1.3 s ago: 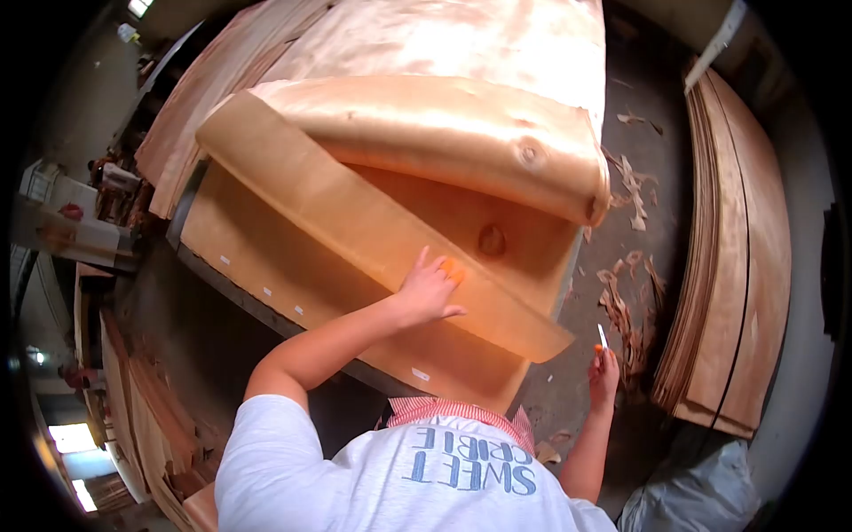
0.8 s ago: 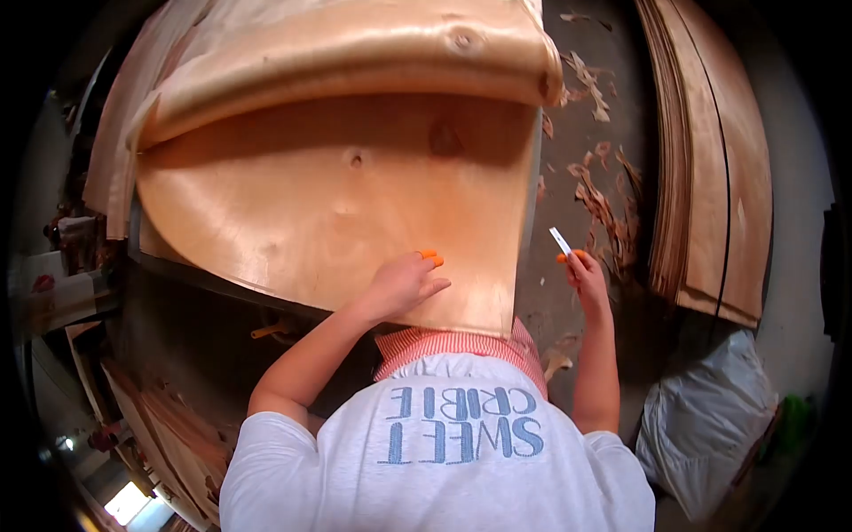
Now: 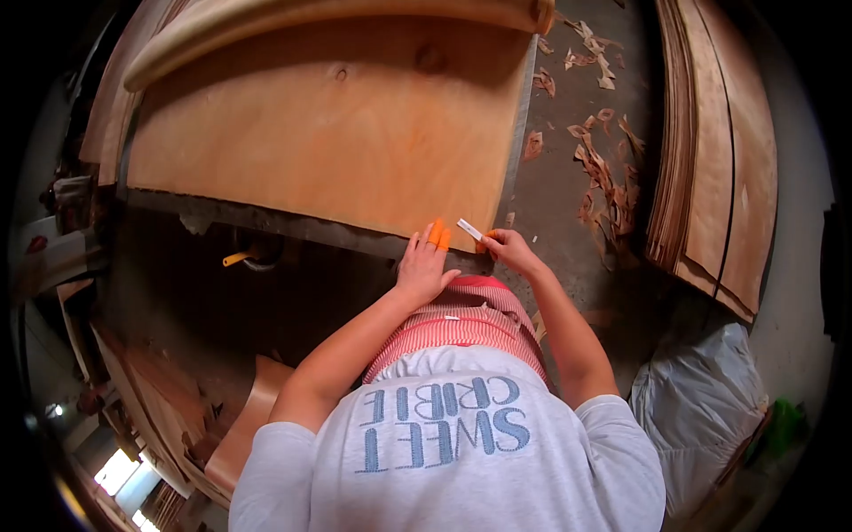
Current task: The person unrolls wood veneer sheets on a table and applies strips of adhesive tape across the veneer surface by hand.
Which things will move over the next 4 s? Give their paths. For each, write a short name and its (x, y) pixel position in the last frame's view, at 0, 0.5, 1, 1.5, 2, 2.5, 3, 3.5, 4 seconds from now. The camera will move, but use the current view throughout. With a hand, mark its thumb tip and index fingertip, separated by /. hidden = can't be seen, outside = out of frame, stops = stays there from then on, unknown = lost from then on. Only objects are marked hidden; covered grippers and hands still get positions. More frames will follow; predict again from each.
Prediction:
white adhesive tape strip: (470, 230) (476, 235) (530, 205) (403, 220) (408, 229) (407, 225) (408, 225) (431, 180) (310, 190)
left hand: (458, 274)/(445, 232) (478, 273)/(467, 234) (475, 272)/(467, 232) (404, 250)/(375, 218) (420, 258)/(394, 221) (401, 258)/(375, 228) (422, 256)/(394, 223) (416, 246)/(394, 219) (304, 215)/(277, 194)
right hand: (483, 238)/(480, 247) (490, 239)/(491, 240) (536, 209)/(541, 209) (408, 222)/(410, 230) (404, 227)/(405, 233) (414, 228)/(413, 234) (410, 222)/(409, 230) (443, 182)/(448, 187) (317, 193)/(324, 199)

